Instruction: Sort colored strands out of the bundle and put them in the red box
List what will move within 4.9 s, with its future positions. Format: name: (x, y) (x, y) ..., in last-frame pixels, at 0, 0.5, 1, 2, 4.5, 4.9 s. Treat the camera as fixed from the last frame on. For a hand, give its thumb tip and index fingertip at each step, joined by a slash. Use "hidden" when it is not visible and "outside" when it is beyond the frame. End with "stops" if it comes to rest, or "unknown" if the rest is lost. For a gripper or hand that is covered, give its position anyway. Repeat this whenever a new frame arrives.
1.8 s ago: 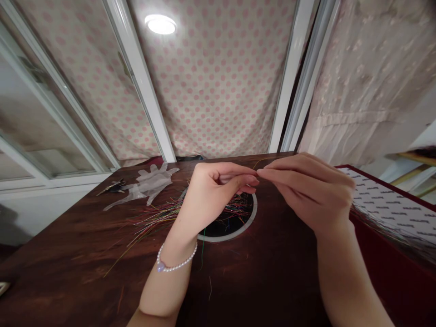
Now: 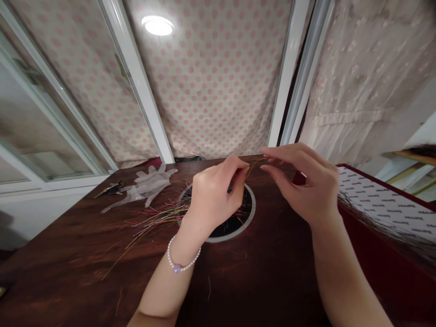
thin dark strand: (248, 167) (254, 174) (250, 173) (232, 149) hidden hidden
left hand: (243, 171)/(248, 174) (245, 177)/(253, 183) (240, 176)/(251, 179) (239, 157)/(239, 161) (215, 185)/(215, 183) (223, 192)/(223, 191)
right hand: (270, 167)/(263, 155) (273, 169)/(257, 172) (267, 165)/(257, 160) (232, 196)/(232, 183) (384, 202)/(383, 205) (309, 209)/(301, 188)

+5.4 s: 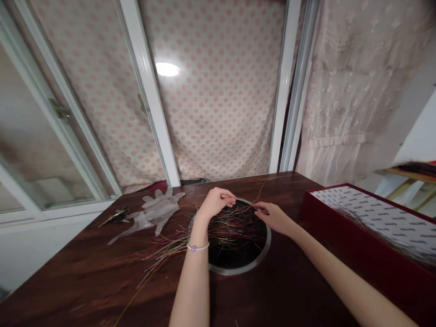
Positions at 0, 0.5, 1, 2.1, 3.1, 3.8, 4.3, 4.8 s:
green strand: hidden (227, 226) (233, 230) (273, 249) (275, 252) (275, 256) (272, 256) (266, 254)
left hand: (236, 199)/(237, 200) (233, 193)/(236, 193) (235, 195)/(237, 195) (286, 202)/(291, 200) (297, 208)/(301, 208) (296, 211)/(302, 207) (295, 210)/(299, 207) (288, 208)/(296, 209)
right hand: (256, 210)/(250, 207) (252, 214)/(246, 210) (255, 205)/(247, 200) (297, 208)/(293, 180) (310, 198)/(304, 196) (311, 204)/(305, 202) (307, 201)/(305, 201) (299, 203)/(299, 209)

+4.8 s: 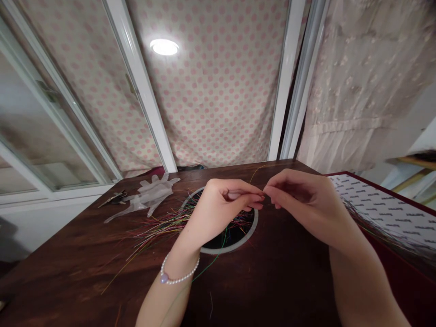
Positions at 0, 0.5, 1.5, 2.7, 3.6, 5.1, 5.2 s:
green strand: (224, 241) (222, 243) (231, 248) (229, 231) (224, 232) (242, 188) (241, 187)
left hand: (257, 196)/(265, 196) (261, 199)/(266, 199) (257, 189)/(259, 190) (253, 185)/(257, 187) (262, 192)/(260, 192) (245, 176)/(245, 174) (244, 174)/(243, 173)
right hand: (267, 191)/(267, 196) (269, 186)/(270, 198) (267, 186)/(261, 187) (264, 179)/(262, 192) (266, 189)/(269, 186) (248, 186)/(240, 192) (245, 187)/(240, 193)

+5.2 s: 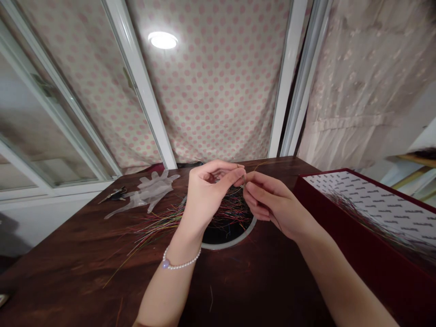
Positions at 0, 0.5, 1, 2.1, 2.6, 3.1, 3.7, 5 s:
green strand: (241, 183) (229, 175) (214, 180) hidden hidden hidden hidden hidden
yellow strand: (256, 168) (256, 168) (256, 168) (256, 168) (256, 168) (256, 168) (256, 168) (246, 172)
left hand: (244, 170)/(244, 169) (222, 160)/(221, 160) (207, 155)/(203, 157) (176, 148)/(168, 136) (209, 187)/(208, 187) (219, 201)/(219, 198) (220, 200)/(220, 198) (242, 184)/(245, 184)
right hand: (246, 184)/(240, 189) (240, 188)/(224, 187) (232, 206)/(212, 198) (284, 196)/(270, 195) (424, 218)/(421, 215) (382, 193)/(398, 164) (248, 193)/(247, 180) (261, 173)/(257, 171)

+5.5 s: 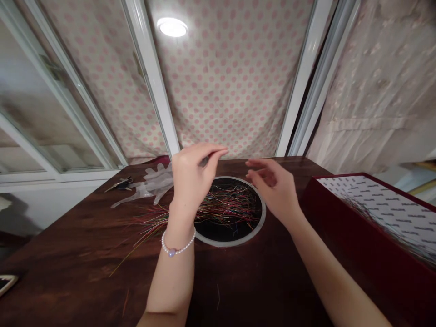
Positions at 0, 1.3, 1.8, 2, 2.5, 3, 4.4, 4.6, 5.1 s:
yellow strand: (230, 153) (270, 195) (257, 226) (275, 213) (286, 205) (279, 176) (205, 171) (201, 171) (202, 173)
left hand: (225, 151)/(230, 152) (269, 176)/(276, 175) (282, 181)/(287, 181) (283, 180)/(285, 182) (281, 174)/(291, 178) (282, 175)/(286, 181) (283, 177)/(278, 174) (281, 174)/(278, 172) (280, 173)/(278, 170)
right hand: (250, 172)/(247, 163) (287, 170)/(280, 174) (290, 171)/(288, 171) (286, 170)/(286, 169) (286, 167)/(287, 168) (287, 169)/(289, 167) (301, 170)/(294, 174) (300, 172)/(294, 172) (298, 177)/(296, 175)

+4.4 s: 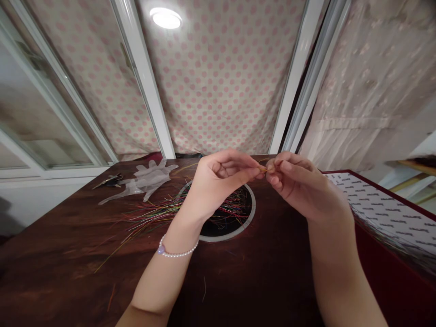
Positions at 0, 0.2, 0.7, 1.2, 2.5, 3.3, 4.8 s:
yellow strand: (191, 166) (187, 167) (187, 168) (184, 164) (174, 145) (178, 154) (196, 167)
left hand: (261, 171)/(257, 169) (259, 168)/(257, 166) (258, 168)/(256, 164) (254, 163)/(252, 160) (258, 168)/(265, 164) (258, 169)/(265, 169) (255, 186)/(260, 160)
right hand: (278, 164)/(273, 169) (278, 166)/(273, 166) (276, 171)/(274, 169) (268, 173)/(272, 167) (269, 160)/(268, 163) (268, 162)/(265, 170) (267, 169)/(257, 171)

